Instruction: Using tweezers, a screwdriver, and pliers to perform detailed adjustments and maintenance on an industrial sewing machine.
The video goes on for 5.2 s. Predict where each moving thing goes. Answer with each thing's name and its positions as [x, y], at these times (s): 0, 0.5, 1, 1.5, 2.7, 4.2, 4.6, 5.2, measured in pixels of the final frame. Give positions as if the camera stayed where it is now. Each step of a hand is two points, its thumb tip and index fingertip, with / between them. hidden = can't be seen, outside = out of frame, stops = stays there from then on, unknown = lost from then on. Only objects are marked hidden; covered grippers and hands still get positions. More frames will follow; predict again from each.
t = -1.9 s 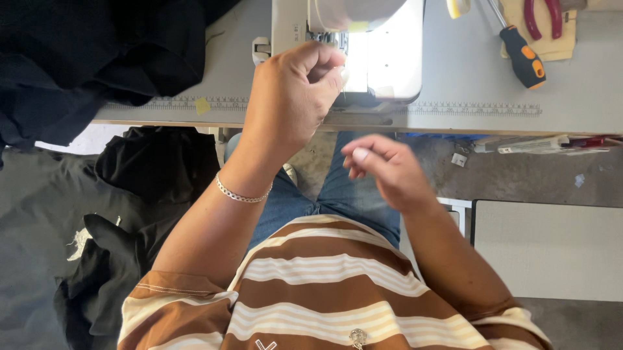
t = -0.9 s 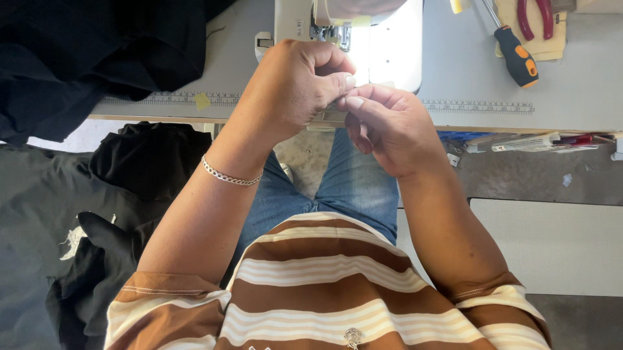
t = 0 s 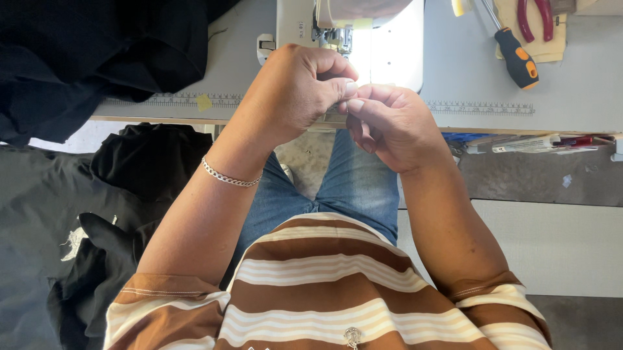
left hand: [355, 90]/[356, 103] [357, 91]/[357, 102] [357, 93]/[360, 102] [354, 93]/[359, 99] [366, 110]/[370, 112] [407, 69]/[378, 95] [405, 73]/[390, 100] [400, 65]/[367, 91]
right hand: [351, 108]/[342, 117] [352, 109]/[345, 117] [353, 108]/[344, 119] [353, 108]/[347, 121] [366, 131]/[356, 132] [347, 167]/[340, 172] [348, 168]/[341, 173] [459, 85]/[451, 98]

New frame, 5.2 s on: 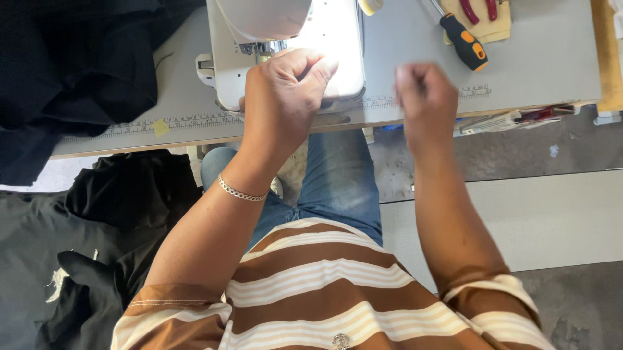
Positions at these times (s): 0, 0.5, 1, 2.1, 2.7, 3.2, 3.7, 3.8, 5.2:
metal tweezers: hidden hidden [383, 17] [408, 43] [407, 42] [407, 44] [407, 42] [399, 36] [336, 35]
thin sewing machine needle: hidden hidden hidden hidden hidden hidden [328, 63] [319, 54] hidden
left hand: [331, 67]/[301, 97] [332, 66]/[298, 93] [331, 64]/[298, 91] [330, 64]/[297, 90] [331, 65]/[293, 88] [334, 65]/[305, 95] [272, 80]/[280, 80] [227, 90]/[211, 76] [276, 68]/[275, 74]
right hand: [404, 76]/[399, 90] [371, 18]/[375, 17] [396, 40]/[401, 44] [369, 66]/[379, 55] [370, 63]/[378, 54] [369, 65]/[377, 58] [368, 62]/[377, 53] [358, 55]/[370, 45] [321, 49]/[321, 44]

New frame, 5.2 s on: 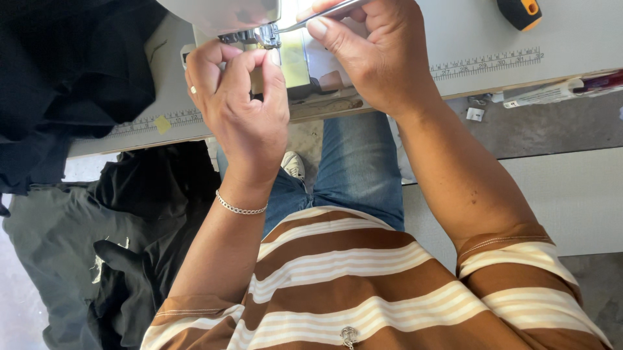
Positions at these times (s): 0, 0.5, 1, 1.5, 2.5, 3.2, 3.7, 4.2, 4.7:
long screwdriver with black and orange handle: [517, 10] [517, 10] [517, 10] [517, 10] [517, 10] [517, 10] [517, 10] [517, 10] outside
metal tweezers: [331, 12] [320, 13] [307, 15] [302, 17] [295, 13] [316, 2] outside outside outside
left hand: [265, 58]/[264, 65] [258, 62]/[261, 67] [281, 60]/[276, 59] [251, 64]/[223, 63] [269, 40]/[195, 5] [258, 33]/outside [260, 35]/outside [257, 41]/[207, 6] [260, 38]/[193, 2]
right hand: [314, 31]/[314, 24] [309, 32]/[310, 20] [308, 25]/[307, 19] [309, 26]/[306, 15] [308, 17]/[298, 4] [313, 16]/[301, 12] outside outside [477, 2]/outside

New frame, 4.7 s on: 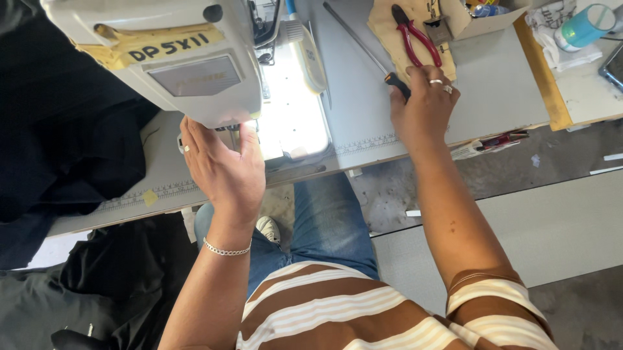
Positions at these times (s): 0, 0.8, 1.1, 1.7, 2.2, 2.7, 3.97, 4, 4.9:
long screwdriver with black and orange handle: [388, 77] [399, 67] [395, 86] [363, 248] [313, 264] [296, 269] [291, 280] stops
left hand: [244, 129]/[195, 109] [246, 130]/[199, 109] [250, 129]/[199, 110] [253, 118]/[196, 96] [258, 114]/[213, 97] [260, 115]/[219, 97] [257, 117]/[233, 107] stops
right hand: [398, 98]/[409, 79] [408, 96]/[422, 79] [403, 109]/[415, 98] [404, 321]/[399, 274] [343, 339]/[346, 292] [326, 345]/[332, 296] outside/[325, 313] outside/[323, 313] outside/[317, 317]

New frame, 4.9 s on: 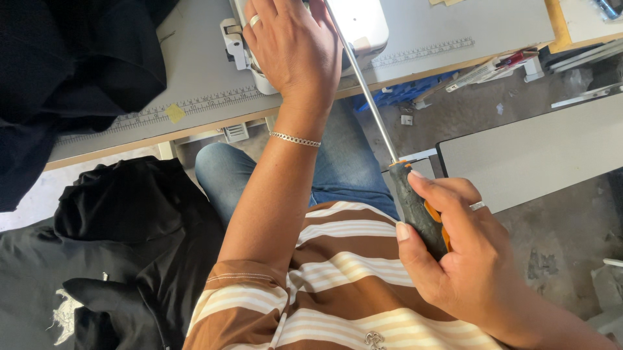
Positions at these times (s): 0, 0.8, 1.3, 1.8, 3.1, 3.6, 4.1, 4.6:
long screwdriver with black and orange handle: [391, 151] [382, 155] [376, 154] [377, 159] stops
left hand: outside [312, 4]/outside [310, 5]/outside [311, 2]/outside [311, 2]/outside [310, 3]/outside [313, 4]/outside [349, 47]/[342, 30]
right hand: [409, 234]/[418, 187] [415, 225]/[399, 194] [416, 206]/[393, 202] [407, 221]/[387, 198] [410, 196]/[374, 207] [397, 201]/[368, 204] [398, 198]/[369, 201] [401, 196]/[370, 201]

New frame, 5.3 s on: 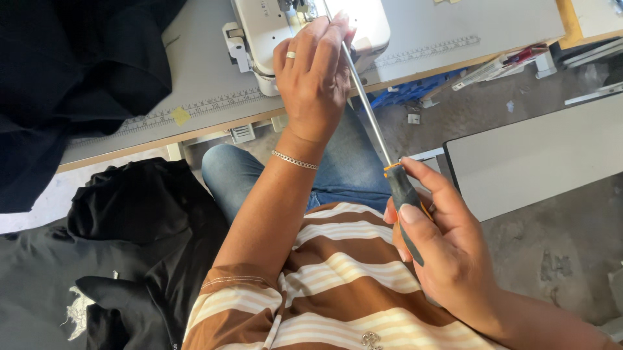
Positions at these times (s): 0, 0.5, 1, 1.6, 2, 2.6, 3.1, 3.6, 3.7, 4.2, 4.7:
long screwdriver with black and orange handle: [386, 154] [384, 154] [480, 158] [420, 116] [408, 91] hidden hidden hidden hidden hidden hidden
metal tweezers: hidden hidden hidden outside outside outside outside outside outside outside [387, 45]
left hand: [345, 37]/[346, 25] [348, 35]/[348, 28] [325, 46]/[307, 38] [306, 39]/[305, 31] [305, 59]/[307, 64] [344, 114]/[343, 112] [382, 81]/[390, 70] [368, 55]/[368, 61] [355, 61]/[355, 69] [339, 56]/[344, 64] [358, 50]/[360, 54]
right hand: [411, 218]/[403, 169] [401, 218]/[394, 165] [509, 217]/[486, 189] [438, 129]/[423, 127] [410, 70]/[402, 70] [383, 81]/[352, 59] [394, 93]/[385, 99] outside outside outside [390, 64]/[396, 42]

